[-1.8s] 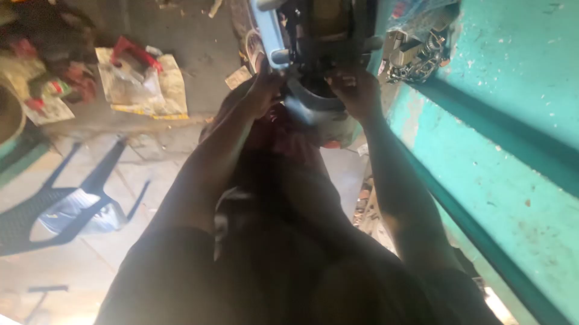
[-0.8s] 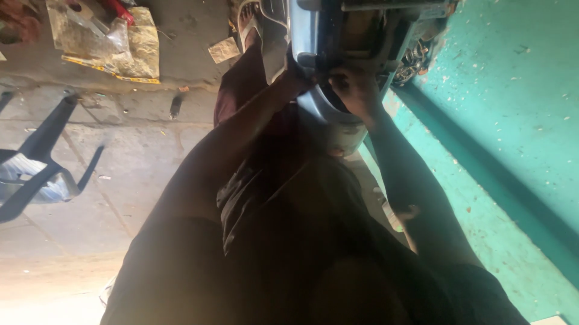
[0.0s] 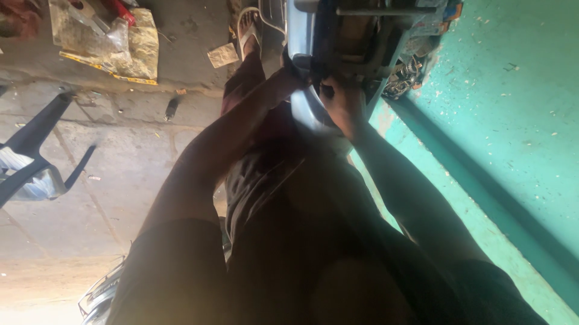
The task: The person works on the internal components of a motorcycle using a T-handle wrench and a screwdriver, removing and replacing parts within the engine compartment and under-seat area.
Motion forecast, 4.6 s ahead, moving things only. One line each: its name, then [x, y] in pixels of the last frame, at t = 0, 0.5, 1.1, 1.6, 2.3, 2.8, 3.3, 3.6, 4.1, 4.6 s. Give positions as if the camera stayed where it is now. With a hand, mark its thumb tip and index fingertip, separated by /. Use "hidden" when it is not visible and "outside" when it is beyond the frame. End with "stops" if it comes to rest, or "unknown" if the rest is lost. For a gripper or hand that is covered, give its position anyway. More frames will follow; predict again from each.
left hand: [312, 81]/[289, 55] [315, 79]/[282, 44] [313, 70]/[277, 10] [308, 73]/[278, 6] [307, 69]/[277, 7] [311, 66]/[281, 7] [314, 66]/[293, 22] [316, 66]/[292, 26] [315, 65]/[281, 9] [314, 67]/[281, 10]
right hand: [321, 86]/[326, 81] [320, 79]/[328, 83] [317, 89]/[327, 80] [317, 78]/[323, 70] [316, 78]/[319, 66] [322, 81]/[329, 75] [322, 84]/[329, 76] [335, 75]/[333, 73] [324, 84]/[326, 74] [329, 89]/[330, 77]

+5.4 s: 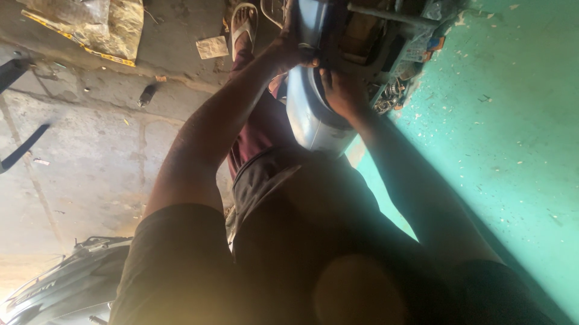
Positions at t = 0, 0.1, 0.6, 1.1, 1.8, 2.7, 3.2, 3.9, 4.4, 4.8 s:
left hand: [316, 62]/outside [315, 63]/outside [316, 66]/[290, 25] [314, 62]/outside [315, 64]/[289, 31] [313, 64]/outside [315, 64]/[289, 1] [316, 66]/outside [315, 64]/outside [311, 62]/outside
right hand: [321, 71]/[325, 70] [325, 72]/[328, 73] [320, 78]/[329, 74] [318, 75]/[326, 78] [321, 72]/[327, 74] [322, 80]/[326, 75] [321, 72]/[326, 70] [319, 72]/[328, 70] [317, 73]/[323, 71] [352, 48]/[354, 43]

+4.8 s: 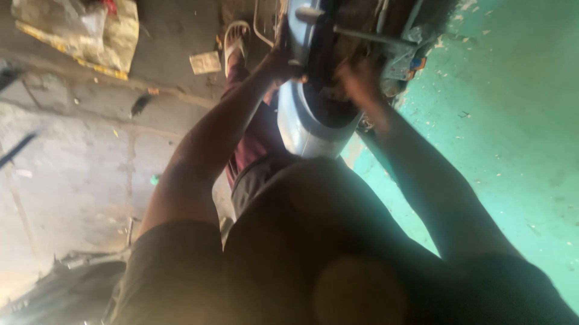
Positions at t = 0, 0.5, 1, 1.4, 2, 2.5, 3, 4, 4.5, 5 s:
metal T-handle socket wrench: [377, 37] [412, 51] [425, 122] [422, 125] [406, 127] [381, 124] [382, 120] [377, 129] [376, 125] [384, 127]
left hand: [304, 76]/[280, 15] [306, 75]/[287, 23] [305, 81]/[301, 67] [324, 91]/[306, 66] [315, 96]/[305, 68] [317, 93]/[308, 67] [313, 94]/[308, 67] [311, 97]/[307, 66] [313, 93]/[308, 66] [314, 95]/[301, 60]
right hand: [343, 64]/[345, 60] [412, 51]/[423, 44] [466, 137]/[464, 142] [446, 137]/[439, 145] [429, 141]/[418, 144] [396, 137]/[400, 113] [403, 137]/[404, 113] [403, 146]/[404, 121] [413, 130]/[392, 115] [398, 125]/[401, 109]

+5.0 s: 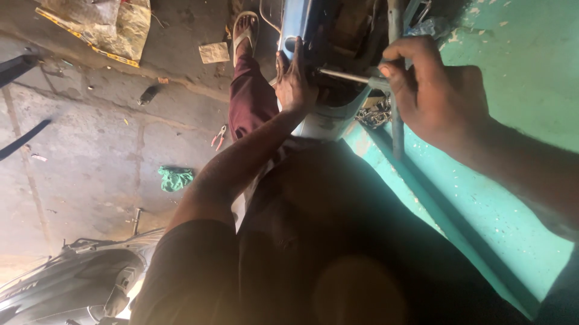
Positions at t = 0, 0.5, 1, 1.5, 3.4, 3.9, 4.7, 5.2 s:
metal T-handle socket wrench: [369, 81] [366, 84] [360, 88] [463, 57] hidden hidden [429, 111] [388, 134]
left hand: [311, 77]/[296, 38] [307, 81]/[298, 39] [307, 75]/[295, 35] [307, 65]/[288, 37] [290, 29]/[278, 13] [292, 44]/[269, 28] [311, 80]/[315, 72] [309, 79]/[311, 70]
right hand: [388, 84]/[389, 65] [370, 100]/[375, 76] [357, 91]/[381, 65] [461, 74]/[457, 67] unknown

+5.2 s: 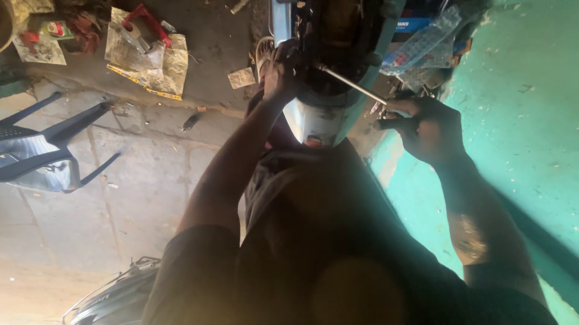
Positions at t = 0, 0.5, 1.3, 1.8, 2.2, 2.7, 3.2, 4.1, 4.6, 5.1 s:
metal T-handle socket wrench: [375, 97] [315, 64] [317, 72] [331, 49] [427, 49] [409, 69] [377, 75] [397, 58] [376, 47] [359, 39]
left hand: [303, 66]/[304, 57] [308, 70]/[311, 56] [319, 67]/[321, 53] [325, 58]/[322, 36] [386, 67]/[385, 59] [375, 68]/[382, 69] [368, 72]/[367, 62] [379, 73]/[382, 59] [285, 37]/[275, 17] [295, 55]/[277, 28]
right hand: [386, 119]/[388, 105] [325, 71]/[322, 41] [327, 84]/[327, 45] [330, 57]/[318, 43] [405, 59]/[399, 47] [409, 76]/[460, 47] [430, 58]/[383, 56] [426, 64]/[412, 38] unknown

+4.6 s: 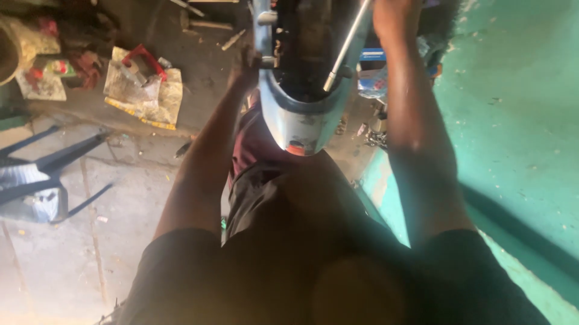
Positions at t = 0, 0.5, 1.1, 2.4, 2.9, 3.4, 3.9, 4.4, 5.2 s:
metal T-handle socket wrench: [345, 56] [331, 53] [337, 30] stops
left hand: [268, 56]/[259, 40] [279, 74]/[261, 50] [279, 79]/[260, 54] [278, 76]/[258, 58] [279, 75]/[263, 54] [278, 75]/[263, 57] [277, 74]/[263, 56] [277, 70]/[264, 51] [280, 70]/[259, 48]

